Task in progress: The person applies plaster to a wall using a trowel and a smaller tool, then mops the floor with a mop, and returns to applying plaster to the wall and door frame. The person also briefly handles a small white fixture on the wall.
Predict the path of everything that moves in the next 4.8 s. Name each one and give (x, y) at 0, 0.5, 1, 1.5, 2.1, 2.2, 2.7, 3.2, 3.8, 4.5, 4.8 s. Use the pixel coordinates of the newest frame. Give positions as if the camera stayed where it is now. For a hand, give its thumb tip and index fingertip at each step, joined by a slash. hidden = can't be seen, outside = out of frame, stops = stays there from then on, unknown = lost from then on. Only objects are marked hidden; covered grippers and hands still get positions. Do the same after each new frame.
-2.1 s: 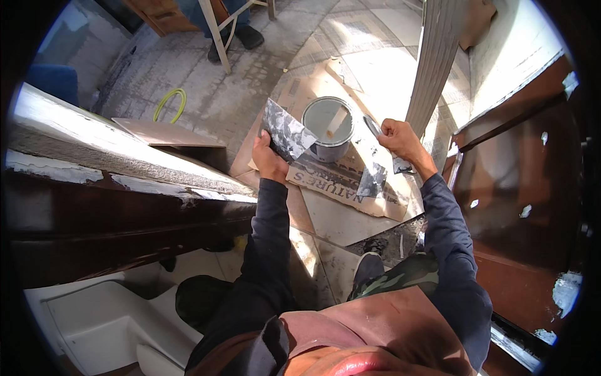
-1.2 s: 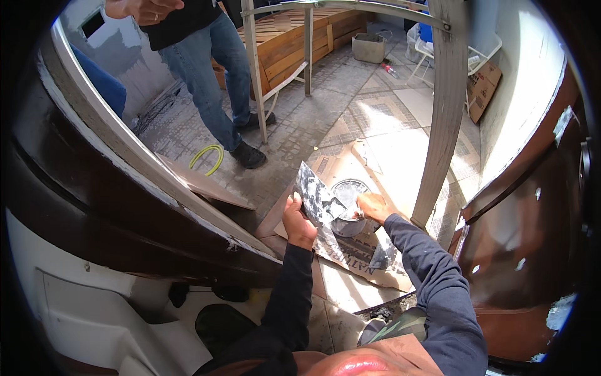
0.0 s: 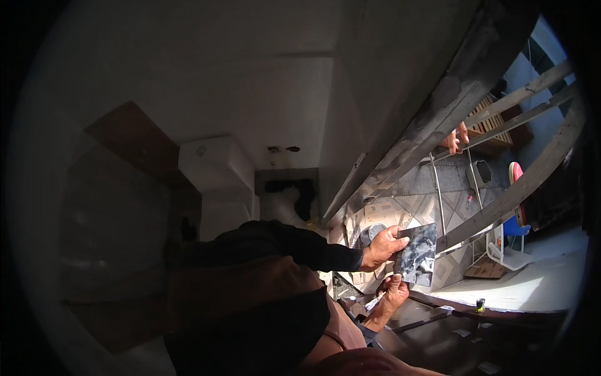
wide plaster-stained metal trowel: (416, 254) (297, 197) (239, 206) (247, 206) (250, 206) (243, 203) (223, 195) (209, 201) (237, 203) (242, 205) (243, 203)
small putty knife: (376, 299) (295, 259) (248, 230) (248, 226) (251, 227) (243, 225) (224, 222) (213, 226) (246, 216) (252, 220) (245, 211)
string mop with yellow handle: hidden (126, 286) (126, 286) (126, 286) (110, 279) (105, 276) (100, 274) (120, 267) (141, 249) (161, 246) (164, 246)
left hand: (407, 240)/(409, 238) (229, 245)/(229, 244) (158, 294)/(153, 295) (123, 289)/(115, 282) (113, 283)/(108, 282) (108, 279)/(104, 279) (103, 277)/(99, 279) (123, 267)/(118, 274) (140, 256)/(139, 266) (163, 266)/(165, 273) (168, 264)/(169, 269)
right hand: (397, 276)/(390, 280) (300, 219)/(300, 224) (243, 217)/(249, 222) (250, 215)/(252, 218) (253, 215)/(255, 219) (244, 213)/(247, 217) (224, 206)/(227, 211) (212, 211)/(214, 217) (241, 208)/(245, 212) (249, 209)/(253, 213) (252, 201)/(260, 203)

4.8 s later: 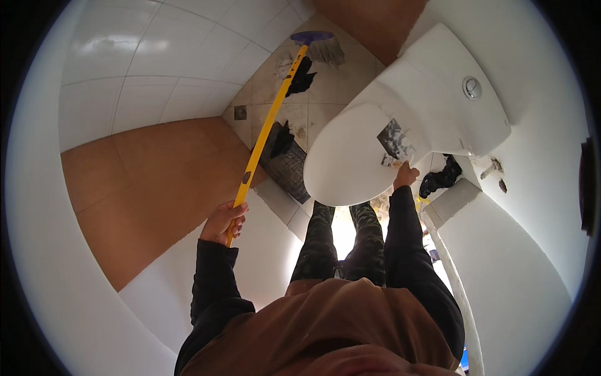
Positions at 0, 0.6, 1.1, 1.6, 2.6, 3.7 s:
string mop with yellow handle: (254, 160) (300, 154) (310, 133) (298, 128) (274, 175) (228, 140)
small black cloth: (283, 140) (283, 140) (283, 140) (241, 132) hidden hidden
left hand: (246, 205)/(242, 212) (271, 215)/(289, 228) (293, 150)/(290, 148) (239, 146)/(238, 143) unknown
right hand: (408, 160)/(410, 167) (291, 137)/(296, 135) (302, 159)/(303, 154) (290, 153)/(292, 149) (266, 155)/(273, 159) (233, 71)/(229, 79)

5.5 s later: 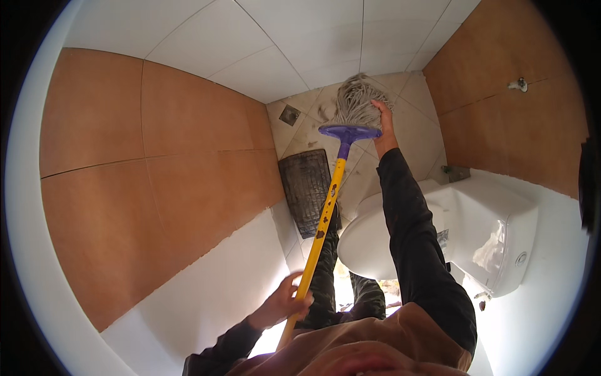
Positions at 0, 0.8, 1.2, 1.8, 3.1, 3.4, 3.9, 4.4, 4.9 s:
string mop with yellow handle: (324, 224) (313, 213) (318, 210) (312, 211) (313, 217) (330, 213) (339, 209) (339, 225) (341, 277)
left hand: (312, 300)/(306, 276) (315, 226)/(316, 224) (313, 232)/(318, 233) (314, 218)/(314, 216) (317, 222)/(316, 224) (336, 217)/(330, 234) (344, 212)/(346, 230) (415, 258)/(393, 261) outside
right hand: (372, 101)/(368, 103) (372, 124)/(346, 123) (362, 127)/(340, 122) (384, 111)/(376, 107) (380, 145)/(372, 142) (393, 142)/(383, 138) (409, 140)/(402, 135) (444, 86)/(415, 78) outside

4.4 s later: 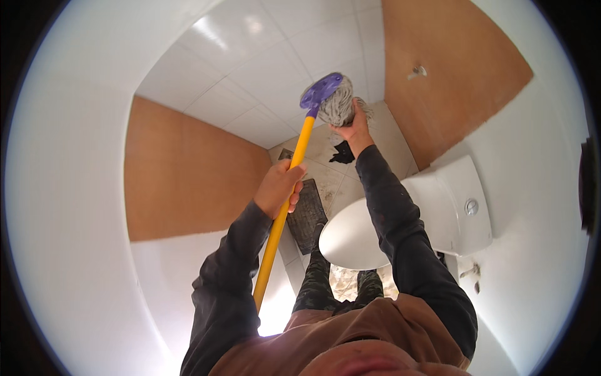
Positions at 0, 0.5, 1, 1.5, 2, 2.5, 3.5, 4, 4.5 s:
string mop with yellow handle: (289, 183) (261, 161) (319, 282) outside outside outside hidden hidden hidden
left hand: (305, 166)/(300, 175) (251, 205)/(245, 204) (327, 291)/(301, 287) outside outside outside (329, 367)/(326, 359) (391, 341)/(398, 331) (428, 361)/(424, 355)
right hand: (355, 99)/(342, 101) (272, 59)/(253, 63) (266, 146)/(237, 174) outside outside outside (316, 280)/(322, 275) (348, 164)/(352, 159) (450, 136)/(446, 136)

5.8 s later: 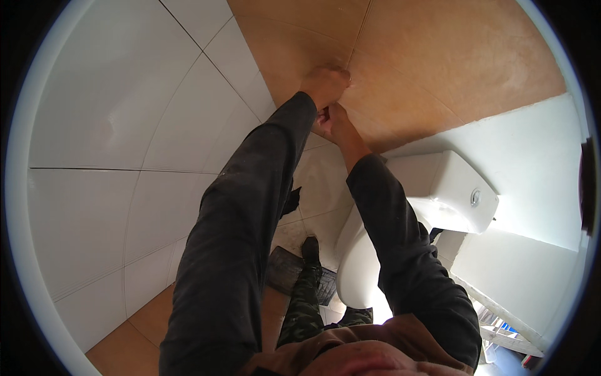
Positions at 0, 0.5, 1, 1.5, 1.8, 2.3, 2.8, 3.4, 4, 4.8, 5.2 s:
left hand: (345, 85)/(342, 80) (338, 88)/(333, 84) (338, 89)/(328, 87) (337, 84)/(323, 88) (340, 93)/(326, 92) (326, 95)/(325, 91) (318, 90)/(324, 84) (331, 100)/(324, 94) (330, 99)/(323, 95) (330, 93)/(318, 93) (327, 92)/(317, 92)
right hand: (325, 101)/(322, 103) (322, 101)/(318, 101) (314, 96)/(310, 99) (316, 100)/(311, 102) (318, 104)/(314, 104) (311, 106)/(304, 111) (309, 97)/(309, 105) (298, 108)/(300, 113) (317, 97)/(309, 100) (302, 111)/(302, 114) (296, 101)/(292, 105)

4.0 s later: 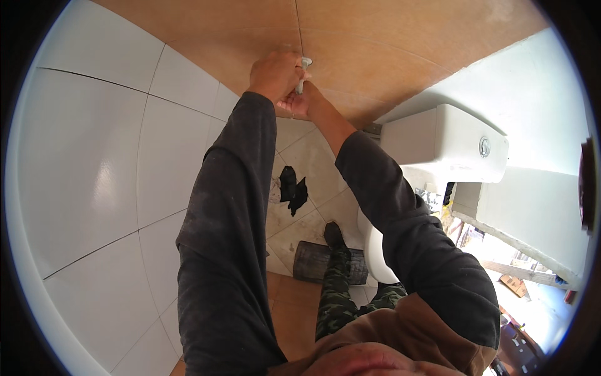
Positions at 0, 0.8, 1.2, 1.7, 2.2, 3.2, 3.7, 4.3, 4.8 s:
left hand: (304, 73)/(296, 72) (302, 67)/(290, 71) (299, 67)/(289, 71) (299, 60)/(302, 71) (298, 71)/(289, 69) (303, 62)/(292, 78) (297, 67)/(284, 70) (282, 64)/(269, 68) (274, 64)/(262, 68)
right hand: (292, 77)/(284, 82) (281, 96)/(281, 99) (271, 88)/(269, 93) (290, 84)/(285, 85) (287, 92)/(283, 93) (292, 105)/(287, 95) (332, 143)/(322, 134) (327, 188)/(325, 181) (328, 244)/(322, 243)

